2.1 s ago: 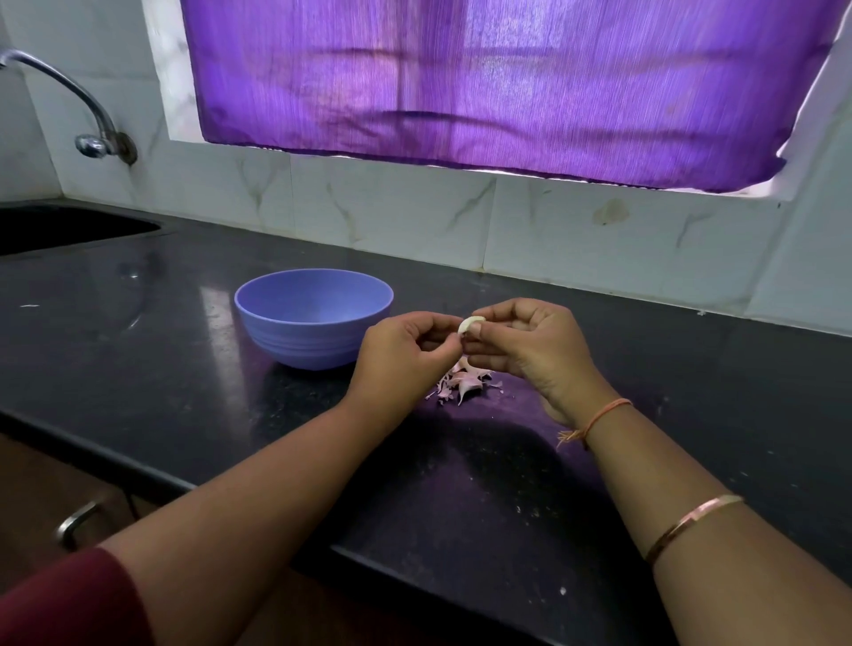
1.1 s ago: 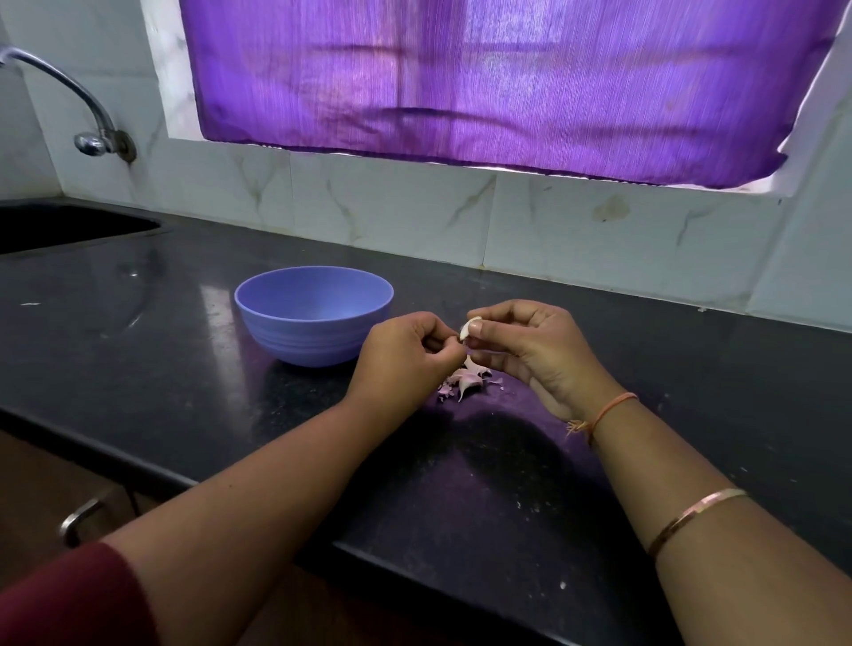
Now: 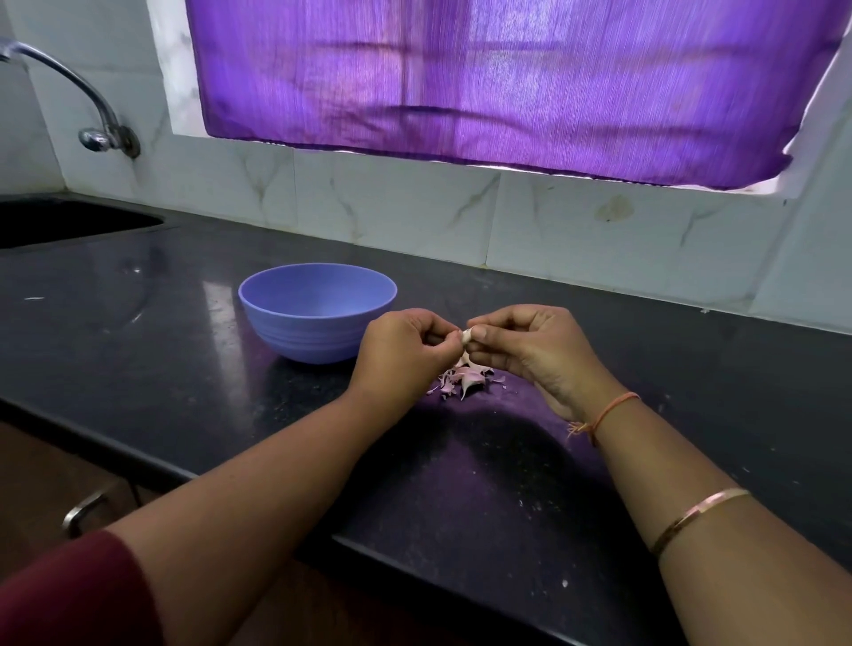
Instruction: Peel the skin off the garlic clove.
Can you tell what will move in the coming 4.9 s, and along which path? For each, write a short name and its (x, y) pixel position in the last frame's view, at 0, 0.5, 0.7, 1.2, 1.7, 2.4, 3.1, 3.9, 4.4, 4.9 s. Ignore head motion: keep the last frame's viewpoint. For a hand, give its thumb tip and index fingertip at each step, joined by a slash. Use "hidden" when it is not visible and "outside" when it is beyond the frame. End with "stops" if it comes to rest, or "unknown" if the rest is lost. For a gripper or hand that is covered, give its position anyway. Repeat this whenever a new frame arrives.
left hand: (457, 330)/(460, 336) (446, 327)/(452, 329) (457, 322)/(448, 336) (460, 333)/(467, 333) (456, 328)/(462, 330) (446, 320)/(453, 332) (462, 330)/(468, 322) (460, 331)/(463, 328) (445, 319)/(451, 329) (462, 330)/(470, 321)
right hand: (472, 336)/(468, 330) (477, 331)/(472, 322) (478, 330)/(472, 320) (475, 337)/(468, 324) (472, 330)/(467, 321) (474, 331)/(480, 297) (475, 332)/(473, 316) (473, 337)/(471, 322) (479, 331)/(473, 312) (476, 332)/(474, 316)

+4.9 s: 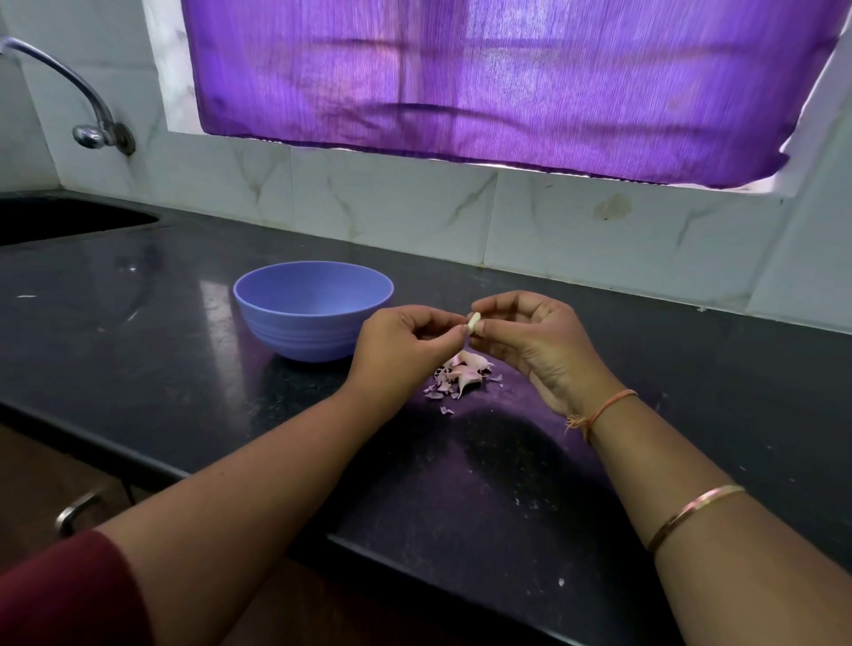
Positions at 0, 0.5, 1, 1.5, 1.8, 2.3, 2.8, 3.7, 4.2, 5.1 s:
garlic clove: (474, 321) (464, 327) (473, 322) (471, 328) (471, 324) (472, 322) (476, 321) (456, 303) (465, 306) hidden
left hand: (459, 328)/(467, 320) (456, 326)/(458, 330) (437, 330)/(455, 322) (458, 331)/(465, 328) (462, 330)/(465, 326) (447, 324)/(452, 329) (461, 326)/(451, 329) (438, 323)/(449, 307) (445, 324)/(450, 327) (456, 334)/(450, 342)
right hand: (473, 331)/(471, 314) (465, 337)/(461, 318) (475, 326)/(469, 307) (471, 334)/(467, 317) (468, 329)/(471, 316) (472, 324)/(472, 311) (482, 317)/(486, 307) (462, 293)/(458, 302) (468, 288)/(462, 305) (425, 263)/(426, 265)

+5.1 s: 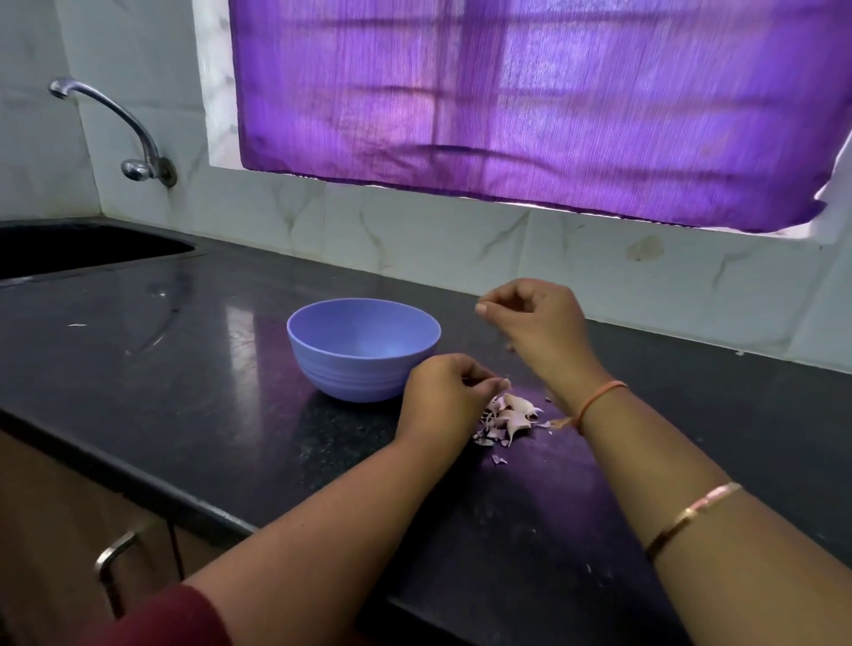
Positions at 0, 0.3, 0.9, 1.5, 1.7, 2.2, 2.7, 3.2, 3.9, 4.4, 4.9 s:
garlic clove: hidden hidden (519, 383) (517, 376) (517, 374) (516, 367) (505, 372) (506, 362) (508, 362) (512, 359) (500, 365)
left hand: (505, 378)/(500, 385) (481, 374)/(492, 374) (478, 370)/(492, 372) (485, 365)/(492, 370) (480, 369)/(495, 366) (505, 367)/(513, 371) (497, 366)/(507, 371) (494, 365)/(499, 371) (508, 356)/(502, 375) (495, 366)/(496, 370) (498, 371)/(494, 379)
right hand: (477, 306)/(480, 308) (531, 375)/(526, 378) (514, 367)/(518, 369) (561, 336)/(560, 344) (541, 373)/(550, 379) (521, 370)/(518, 362) (503, 372)/(499, 366) (508, 366)/(501, 359) (506, 366)/(501, 354) (511, 364)/(510, 358) (499, 371)/(498, 366)

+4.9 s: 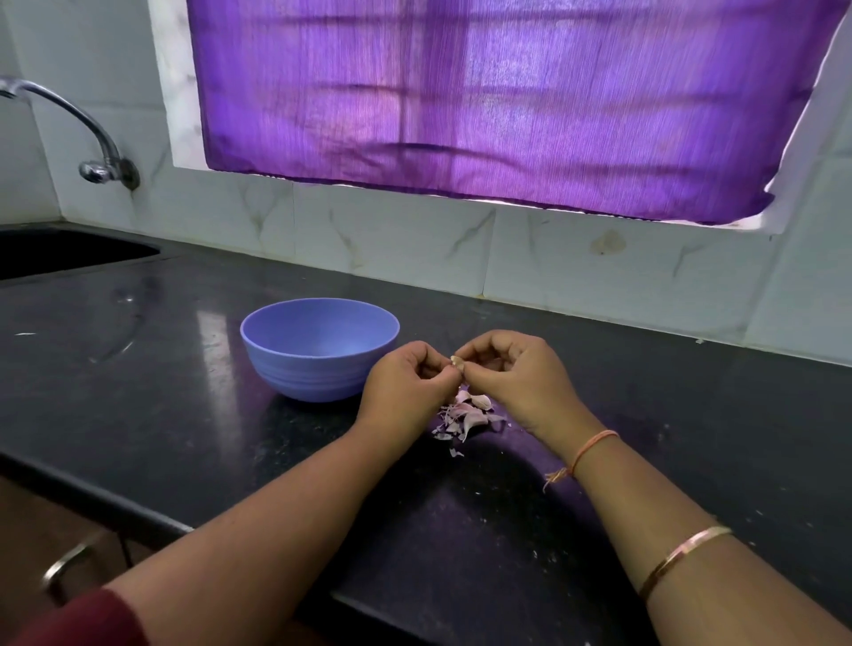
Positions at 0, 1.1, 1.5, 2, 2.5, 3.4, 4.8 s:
garlic clove: (457, 361) (469, 351) (463, 360) (462, 367) (476, 331) (476, 369) (485, 358)
left hand: (456, 367)/(452, 375) (458, 356)/(450, 373) (451, 355)/(462, 364) (450, 361)/(459, 368) (445, 367)/(452, 375) (460, 369)/(471, 372) (460, 359)/(451, 386)
right hand: (456, 366)/(455, 361) (468, 370)/(462, 352) (461, 374)/(463, 362) (466, 383)/(459, 370) (473, 338)/(474, 335) (484, 371)/(470, 366) (486, 358)/(474, 352)

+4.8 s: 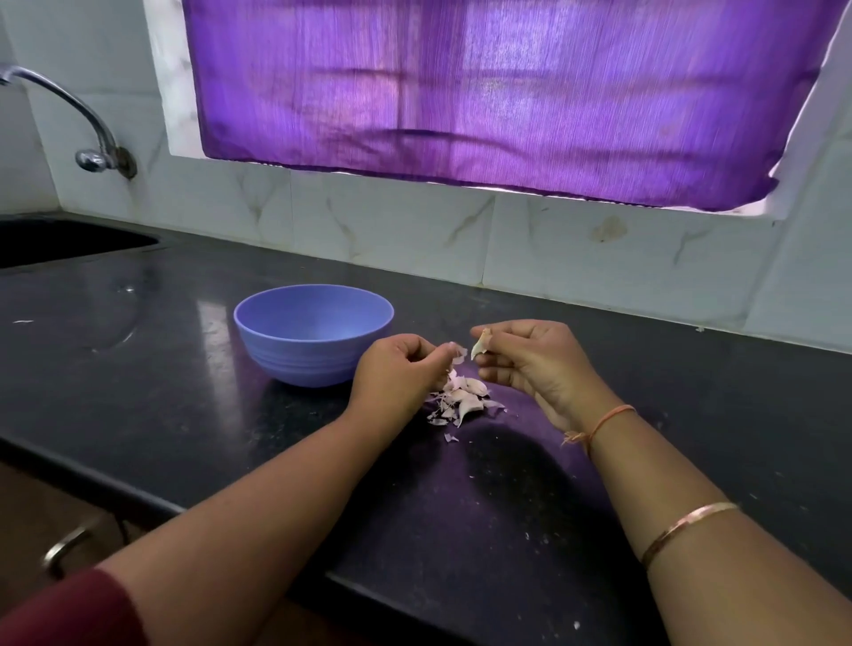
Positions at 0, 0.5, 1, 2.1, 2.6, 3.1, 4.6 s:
garlic clove: (481, 344) (466, 348) (458, 356) (475, 341) (462, 345) (462, 347) (463, 333)
left hand: (455, 346)/(446, 372) (455, 347)/(463, 343) (450, 349)/(455, 357) (444, 353)/(455, 347) (450, 341)/(459, 348) (446, 345)/(459, 356) (442, 362)/(452, 353)
right hand: (481, 344)/(469, 339) (462, 357)/(461, 348) (452, 359)/(458, 355) (477, 346)/(465, 336) (461, 361)/(459, 346) (467, 352)/(460, 340) (464, 337)/(461, 336)

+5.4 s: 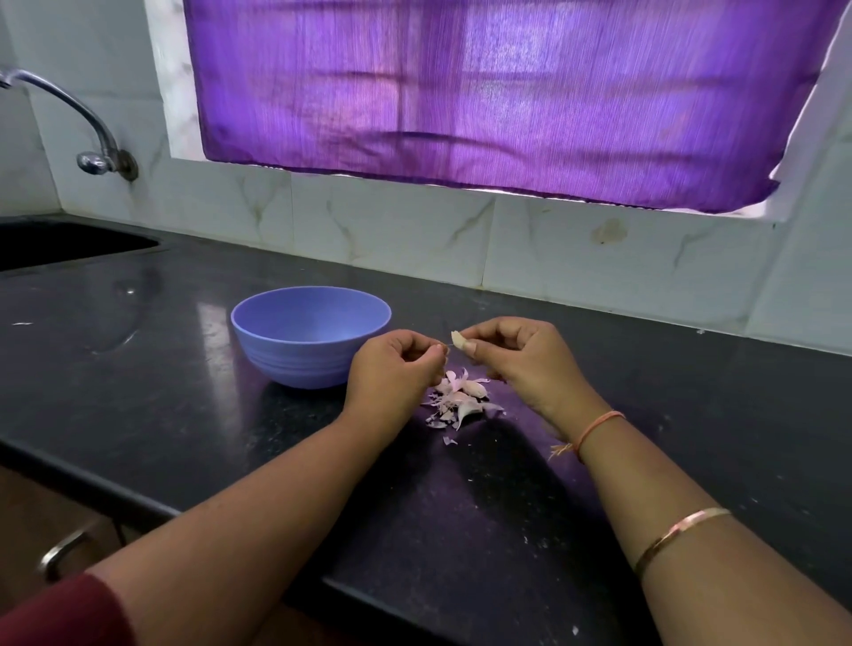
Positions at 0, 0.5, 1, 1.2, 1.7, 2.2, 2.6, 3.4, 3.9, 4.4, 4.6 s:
garlic clove: (459, 341) (476, 341) (466, 342) (466, 343) (461, 349) (463, 351) (468, 358) (462, 354) stops
left hand: (439, 347)/(448, 353) (457, 343)/(454, 364) (453, 348)/(463, 343) (453, 349)/(461, 344) (446, 349)/(453, 350) (446, 351)/(459, 352) (436, 343)/(447, 346) (457, 352)/(460, 350) (451, 356)/(460, 361) stops
right hand: (458, 344)/(454, 337) (474, 339)/(465, 327) (468, 341)/(474, 338) (471, 341)/(475, 341) (467, 349)/(463, 348) (472, 349)/(457, 341) (466, 364)/(450, 348) (468, 355)/(465, 348) stops

